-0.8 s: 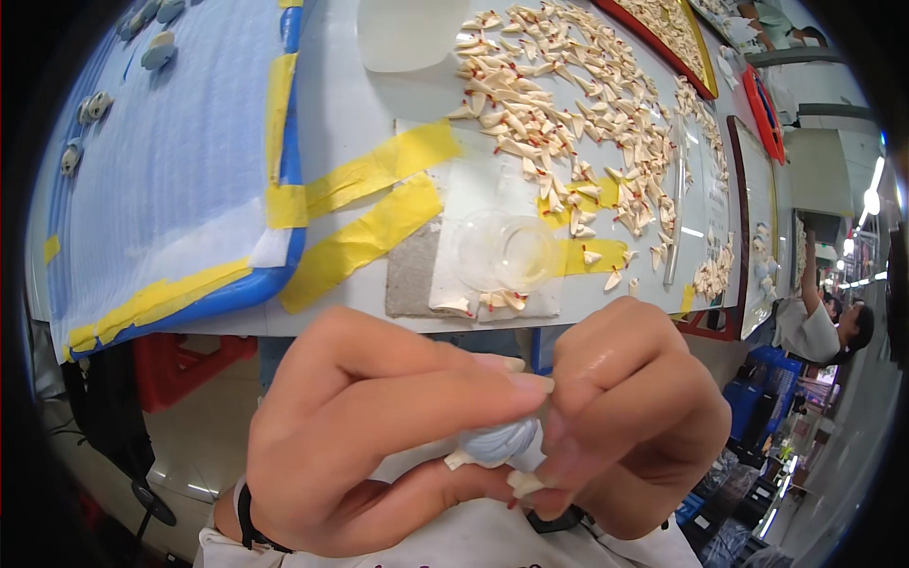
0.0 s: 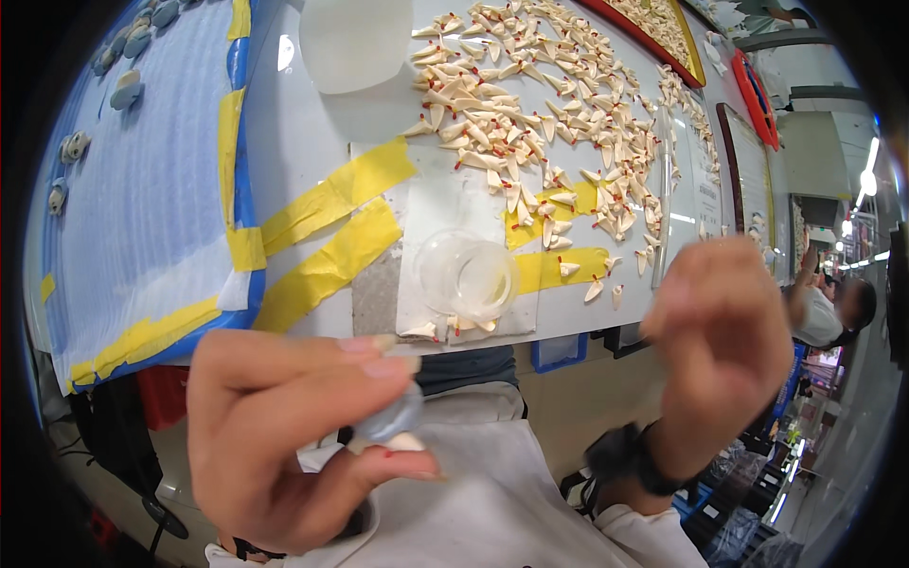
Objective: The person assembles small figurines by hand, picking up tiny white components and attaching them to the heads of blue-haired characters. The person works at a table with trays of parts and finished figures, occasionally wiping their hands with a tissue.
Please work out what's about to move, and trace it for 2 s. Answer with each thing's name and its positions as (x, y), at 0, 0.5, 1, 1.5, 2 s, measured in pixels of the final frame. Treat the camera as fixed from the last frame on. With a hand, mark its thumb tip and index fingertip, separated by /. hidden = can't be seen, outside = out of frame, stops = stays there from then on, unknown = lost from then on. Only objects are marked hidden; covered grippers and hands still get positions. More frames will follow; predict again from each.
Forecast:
blue-haired figurine head: (388, 420) (389, 439) (387, 436) (411, 433) (408, 428)
small white piece with red tip: (565, 308) (587, 228) hidden hidden hidden
small white piece with red tip: hidden hidden hidden (645, 212) (669, 220)
left hand: (437, 482)/(363, 402) (429, 474)/(370, 379) (425, 468)/(384, 385) (444, 458)/(431, 390) (436, 447)/(424, 388)
right hand: (642, 310)/(659, 291) (614, 229)/(618, 213) (641, 223)/(650, 207) (657, 206)/(666, 197) (674, 234)/(685, 209)

